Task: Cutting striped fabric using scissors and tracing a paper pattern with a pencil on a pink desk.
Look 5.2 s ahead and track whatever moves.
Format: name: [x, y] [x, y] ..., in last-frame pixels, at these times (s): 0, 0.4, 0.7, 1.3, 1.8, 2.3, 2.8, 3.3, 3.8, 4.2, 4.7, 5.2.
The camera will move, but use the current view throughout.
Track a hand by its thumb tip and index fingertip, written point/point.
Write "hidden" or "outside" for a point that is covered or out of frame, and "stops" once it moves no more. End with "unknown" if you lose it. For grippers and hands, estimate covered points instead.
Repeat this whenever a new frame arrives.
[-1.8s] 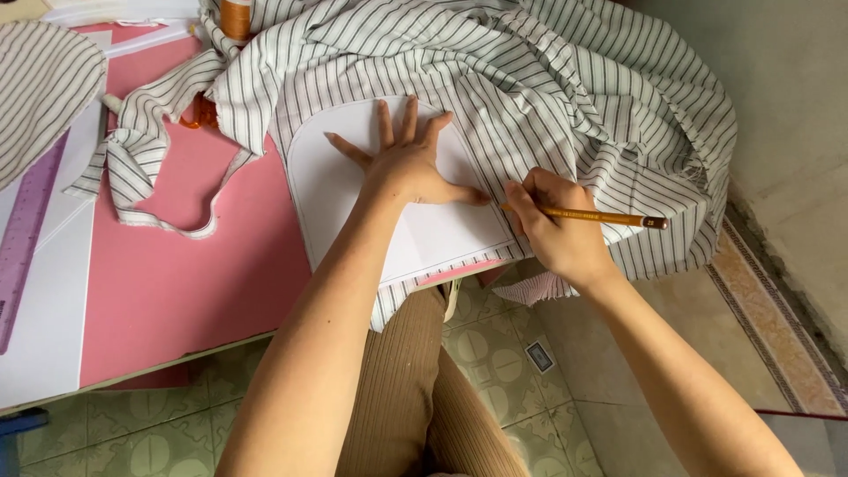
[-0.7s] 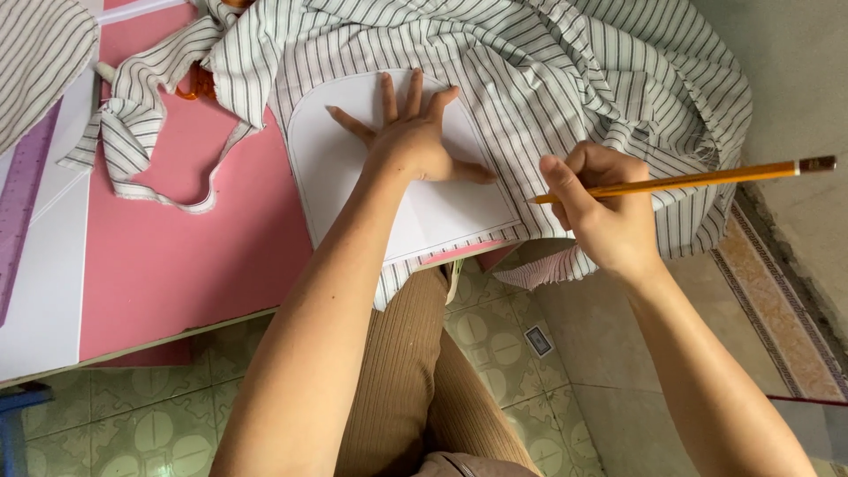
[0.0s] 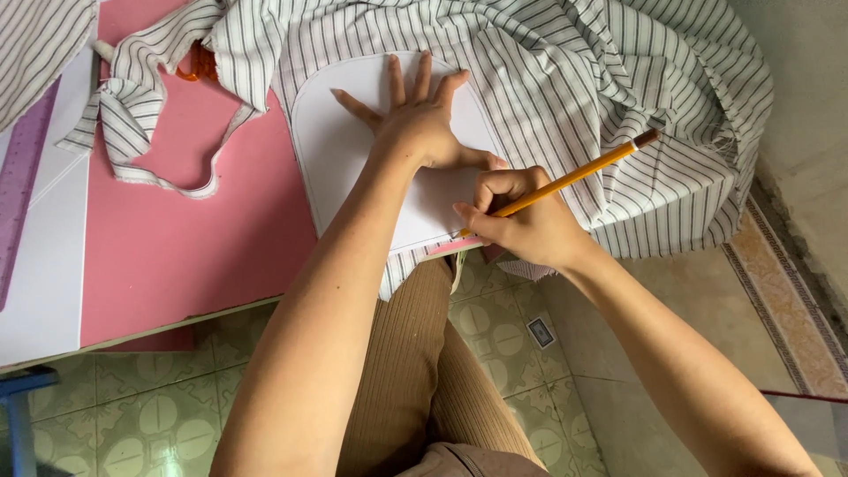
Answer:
yellow pencil: [556, 184] [591, 171] [623, 160] [599, 266] [651, 295] [624, 170] [635, 183] [657, 179] [651, 181] [636, 179] [636, 167] [621, 166]
left hand: [501, 163]/[462, 70] [466, 164]/[461, 69] [499, 171]/[463, 71] [502, 175]/[496, 130] [543, 237]/[497, 131] [554, 237]/[502, 128] [555, 233]/[502, 125] [553, 232]/[501, 123] [550, 233]/[499, 123] [548, 236]/[500, 125] [549, 218]/[498, 129] [496, 235]/[486, 149]
right hand: [456, 211]/[490, 231] [490, 199]/[525, 216] [518, 187]/[558, 204] [523, 224]/[538, 192] [596, 217]/[570, 221] [526, 173]/[554, 190] [546, 184]/[562, 205] [564, 182]/[584, 202] [559, 179]/[579, 203] [536, 184]/[555, 203] [529, 193]/[546, 204] [532, 186]/[552, 201]

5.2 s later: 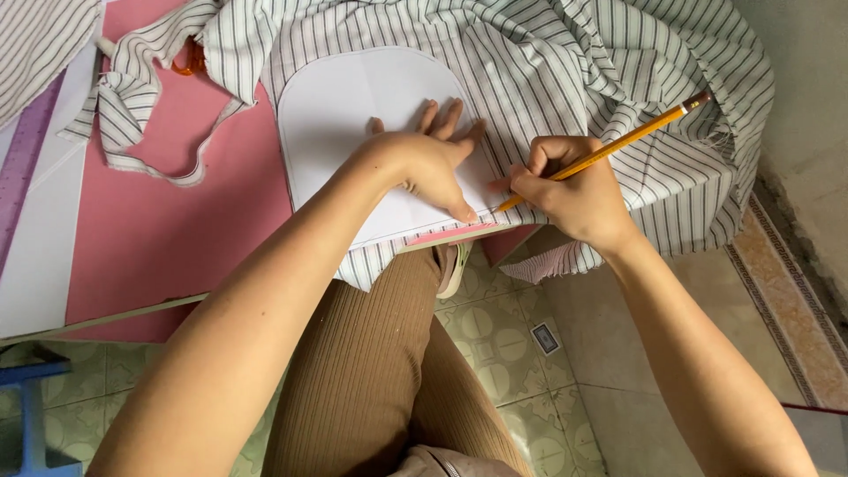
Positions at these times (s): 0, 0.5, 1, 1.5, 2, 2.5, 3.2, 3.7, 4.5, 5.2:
yellow pencil: [600, 154] [602, 154] [583, 165] [602, 163] [595, 169] [557, 183] [601, 183] [522, 310] [581, 158] [568, 163]
left hand: [475, 224]/[470, 140] [470, 214]/[475, 138] [469, 214]/[476, 129] [471, 213]/[476, 131] [471, 212]/[479, 126] [445, 197]/[476, 126] [474, 219]/[479, 126] [410, 224]/[427, 195] [398, 268]/[413, 207] [399, 269]/[409, 208]
right hand: [511, 176]/[531, 190] [511, 173]/[529, 190] [494, 177]/[511, 194] [518, 177]/[531, 196] [487, 169]/[507, 196] [465, 191]/[483, 208] [510, 157]/[521, 191] [466, 258]/[450, 245] [473, 182]/[488, 208] [447, 188]/[467, 206]

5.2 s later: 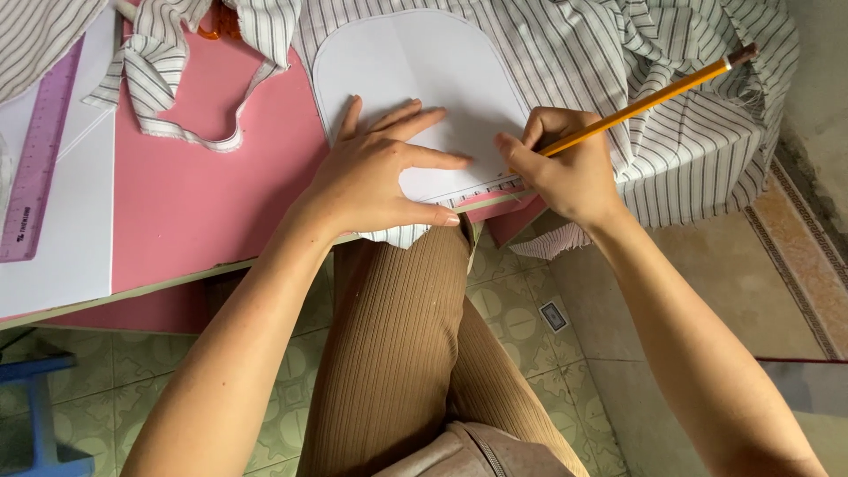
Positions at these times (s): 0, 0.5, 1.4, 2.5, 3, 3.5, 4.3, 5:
yellow pencil: [628, 113] [560, 122] [640, 88] [619, 117] [634, 109] [601, 105] [474, 119] [547, 43]
left hand: [457, 226]/[460, 167] [454, 229]/[444, 173] [452, 227]/[466, 165] [453, 228]/[466, 166] [456, 229]/[467, 166] [454, 230]/[454, 172] [457, 174]/[464, 163] [447, 75]/[442, 31]
right hand: [497, 146]/[519, 163] [443, 177]/[468, 185] [516, 141]/[540, 152] [504, 157]/[528, 172] [524, 149]/[544, 168] [465, 145]/[494, 165] [430, 83]/[416, 51] [465, 17]/[431, 22]

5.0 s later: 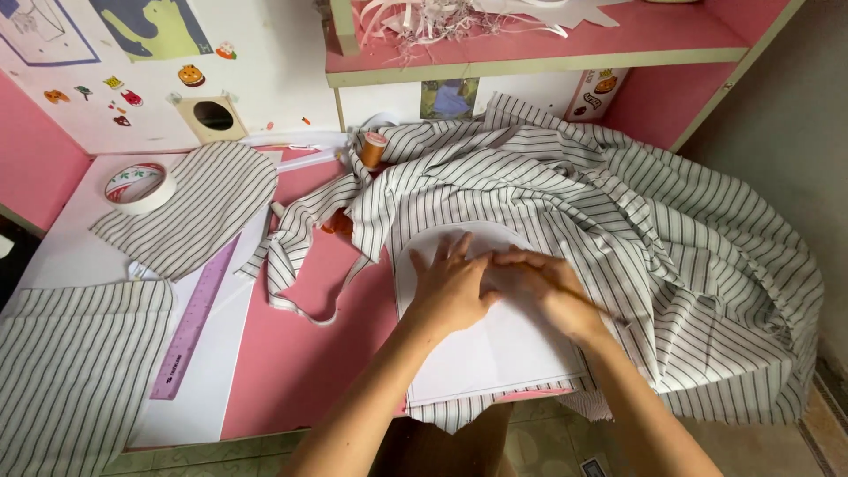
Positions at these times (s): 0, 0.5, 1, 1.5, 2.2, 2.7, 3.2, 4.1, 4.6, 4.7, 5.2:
yellow pencil: [576, 295] [542, 191] [532, 191] [489, 192] [504, 177] [543, 206] [527, 204] [517, 205] [502, 211] [510, 207] [508, 217]
left hand: [496, 297]/[496, 259] [507, 328]/[492, 244] [506, 324]/[489, 249] [505, 328]/[488, 261] [505, 329]/[486, 258] [449, 236]/[456, 238] [449, 244]/[439, 206] stops
right hand: [513, 268]/[488, 262] [472, 181]/[478, 200] [477, 196]/[483, 210] [449, 204]/[460, 217] [441, 172]/[444, 190] [508, 172]/[494, 191] [473, 200]/[480, 215] [470, 207]/[474, 217] [448, 203]/[458, 219] [453, 196]/[464, 215] [460, 207]/[465, 221]

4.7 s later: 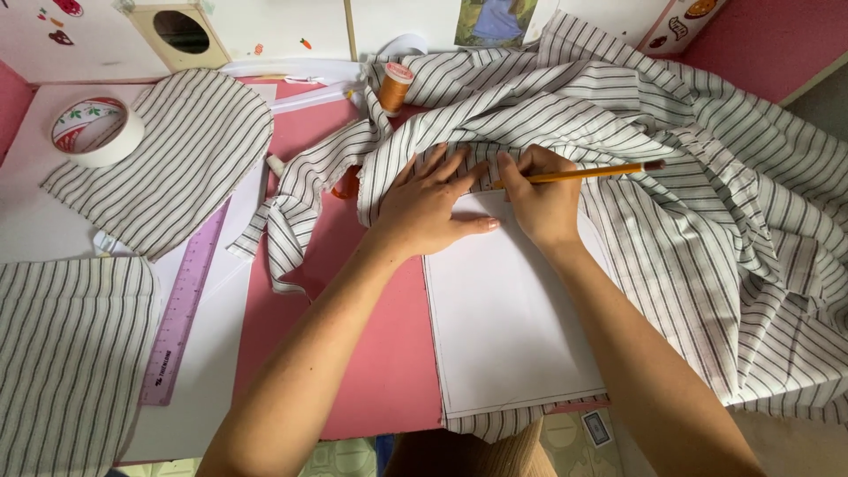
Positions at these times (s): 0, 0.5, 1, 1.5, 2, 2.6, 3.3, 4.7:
yellow pencil: [576, 174] [570, 186] [566, 187] [547, 191] [542, 195] [536, 200] [539, 197] [526, 214]
left hand: [499, 224]/[484, 167] [492, 228]/[477, 166] [484, 232]/[465, 163] [491, 231]/[463, 169] [490, 231]/[462, 171] [485, 230]/[461, 173] [480, 253]/[460, 169] [457, 269]/[443, 199]
right hand: [501, 156]/[513, 182] [508, 170]/[514, 188] [505, 171]/[509, 189] [487, 176]/[494, 196] [479, 179]/[489, 199] [471, 181]/[484, 201] [460, 179]/[476, 200] [444, 197]/[463, 215]

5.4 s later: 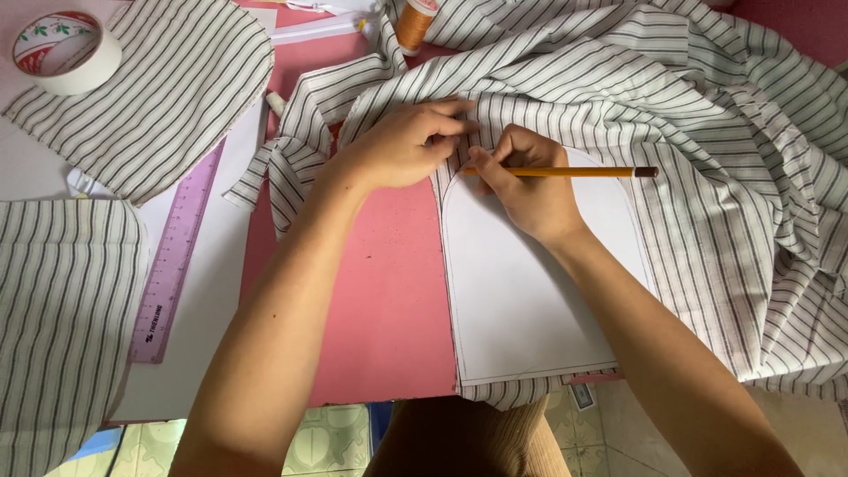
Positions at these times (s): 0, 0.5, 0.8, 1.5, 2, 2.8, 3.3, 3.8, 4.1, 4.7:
yellow pencil: [558, 172] [558, 173] [554, 177] [549, 184] [548, 180] [549, 212] [549, 212] [549, 211] [549, 210] [555, 233]
left hand: [456, 142]/[471, 138] [474, 154]/[478, 129] [454, 156]/[480, 125] [461, 157]/[479, 124] [432, 154]/[492, 123] [439, 156]/[489, 162] [442, 158]/[490, 161] [444, 162]/[489, 164] [453, 189]/[490, 166] [449, 192]/[489, 165]
right hand: [469, 149]/[486, 174] [468, 153]/[484, 176] [469, 162]/[493, 185] [457, 186]/[488, 204] [456, 194]/[479, 210] [461, 199]/[484, 225] [461, 202]/[484, 228] [459, 210]/[488, 235] [460, 211]/[497, 234] [465, 226]/[492, 253]

